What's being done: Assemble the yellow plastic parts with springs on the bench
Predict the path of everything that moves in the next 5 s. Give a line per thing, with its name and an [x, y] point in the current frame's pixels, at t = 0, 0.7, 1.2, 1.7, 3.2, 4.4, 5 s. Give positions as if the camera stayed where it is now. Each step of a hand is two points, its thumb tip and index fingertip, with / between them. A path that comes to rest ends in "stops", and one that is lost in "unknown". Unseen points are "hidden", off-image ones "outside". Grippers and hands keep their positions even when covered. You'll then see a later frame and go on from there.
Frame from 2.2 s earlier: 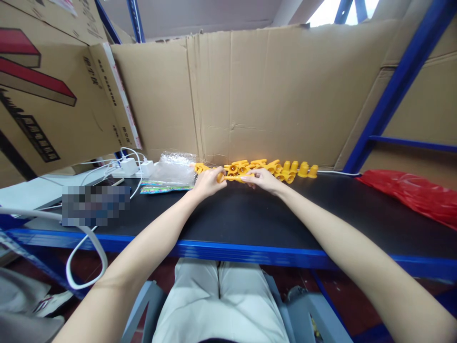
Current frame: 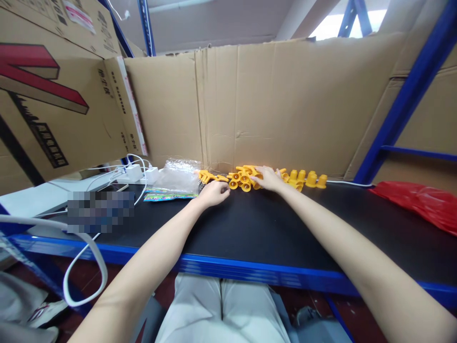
yellow bell-shaped plastic sleeve: hidden hidden hidden [312, 180] [269, 189] [255, 192] [251, 192]
yellow T-handle with metal spiral: hidden hidden hidden [204, 176] [222, 186] hidden [212, 185]
left hand: [227, 191]/[229, 194] [228, 194]/[230, 195] [227, 193]/[228, 195] [203, 188]/[203, 183] [215, 190]/[218, 188] [218, 182]/[223, 177] [220, 177]/[218, 177]

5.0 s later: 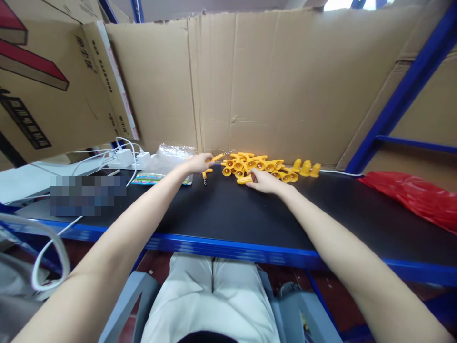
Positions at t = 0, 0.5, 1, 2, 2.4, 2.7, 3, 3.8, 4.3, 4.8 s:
yellow T-handle with metal spiral: [216, 158] [219, 182] [221, 180] [217, 176] stops
yellow bell-shaped plastic sleeve: [245, 179] [245, 181] [242, 181] [239, 178] [239, 177] [240, 175] stops
left hand: [214, 163]/[213, 164] [217, 184]/[217, 182] [219, 183]/[218, 180] [218, 180]/[217, 174] stops
right hand: [247, 184]/[249, 179] [249, 187]/[248, 181] [244, 187]/[244, 181] [244, 166]/[244, 185] [245, 178]/[245, 179] [245, 169]/[243, 184] [243, 179]/[243, 175] [242, 177]/[244, 174] [241, 168]/[244, 181] [240, 177]/[240, 168]

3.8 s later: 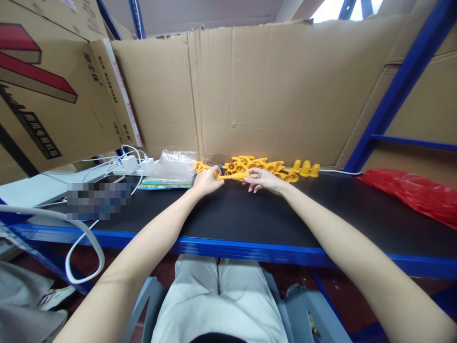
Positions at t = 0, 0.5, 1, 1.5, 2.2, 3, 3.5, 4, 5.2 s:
yellow T-handle with metal spiral: [220, 177] [220, 177] [219, 177] [219, 176] [220, 176] [240, 155] [264, 147] [257, 158] hidden
yellow bell-shaped plastic sleeve: [241, 175] [241, 176] [240, 175] [239, 177] [240, 177] [261, 157] [275, 157] [267, 160] hidden
left hand: [221, 180]/[220, 175] [221, 180]/[220, 174] [220, 180]/[219, 175] [220, 180]/[221, 175] [221, 179]/[221, 174] [225, 176]/[224, 163] [223, 179]/[225, 177] stops
right hand: [244, 180]/[246, 176] [242, 171]/[246, 183] [242, 180]/[242, 171] [241, 173]/[245, 180] [243, 174]/[242, 181] [268, 148]/[263, 158] [272, 162]/[274, 154] [269, 168]/[266, 159] [293, 164]/[294, 158]

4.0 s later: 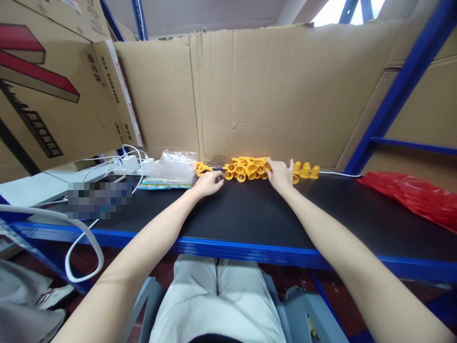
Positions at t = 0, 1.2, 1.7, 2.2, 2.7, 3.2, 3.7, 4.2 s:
yellow T-handle with metal spiral: hidden hidden hidden hidden hidden [201, 168] [210, 179] [212, 180]
yellow bell-shaped plastic sleeve: hidden hidden hidden hidden hidden hidden [298, 181] [288, 184]
left hand: [223, 181]/[225, 179] [221, 182]/[223, 180] [221, 182]/[224, 180] [220, 183]/[224, 180] [220, 183]/[223, 182] [211, 179]/[219, 176] [208, 183]/[213, 182] [218, 184]/[216, 181]
right hand: [269, 169]/[266, 160] [293, 166]/[294, 160] [300, 168]/[301, 166] [308, 161]/[312, 158] unknown

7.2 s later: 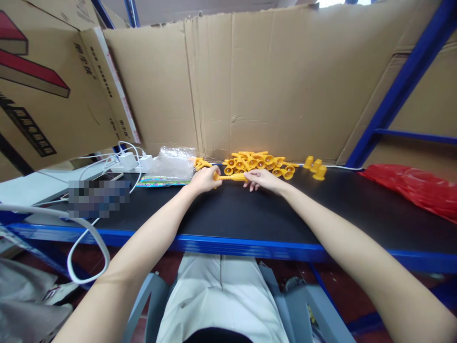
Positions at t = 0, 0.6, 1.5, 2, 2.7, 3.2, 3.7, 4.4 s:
yellow T-handle with metal spiral: [218, 177] [218, 177] [219, 177] [219, 177] [220, 177] [226, 174] [250, 165] [276, 156]
yellow bell-shaped plastic sleeve: [239, 177] [240, 176] [240, 176] [240, 176] [241, 176] [246, 168] [266, 166] [287, 163]
left hand: [221, 182]/[219, 176] [222, 182]/[220, 176] [224, 182]/[220, 175] [223, 182]/[219, 175] [224, 181]/[220, 175] [230, 184]/[227, 168] [226, 184]/[226, 183] [226, 184]/[225, 185]
right hand: [242, 174]/[243, 181] [244, 181]/[244, 175] [242, 171]/[248, 181] [242, 178]/[242, 173] [243, 170]/[249, 180] [252, 162]/[252, 167] unknown

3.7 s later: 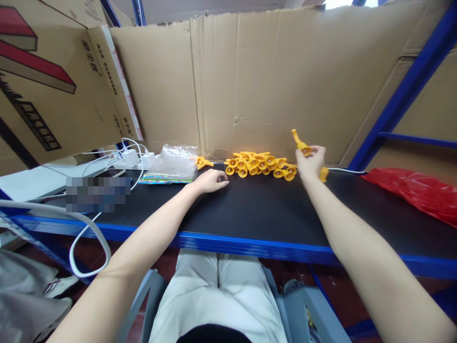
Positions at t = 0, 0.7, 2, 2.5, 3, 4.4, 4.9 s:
yellow T-handle with metal spiral: [251, 165] [278, 157] hidden hidden hidden hidden hidden
yellow bell-shaped plastic sleeve: [267, 166] [288, 164] hidden hidden hidden hidden hidden
yellow T-handle with metal spiral: hidden hidden [205, 162] [209, 163] hidden [211, 144] [226, 162]
yellow bell-shaped plastic sleeve: hidden hidden [320, 167] [327, 171] [308, 150] [254, 182] [249, 180]
left hand: [228, 183]/[227, 182] [227, 184]/[226, 184] [228, 185]/[227, 185] [204, 167]/[209, 160] unknown

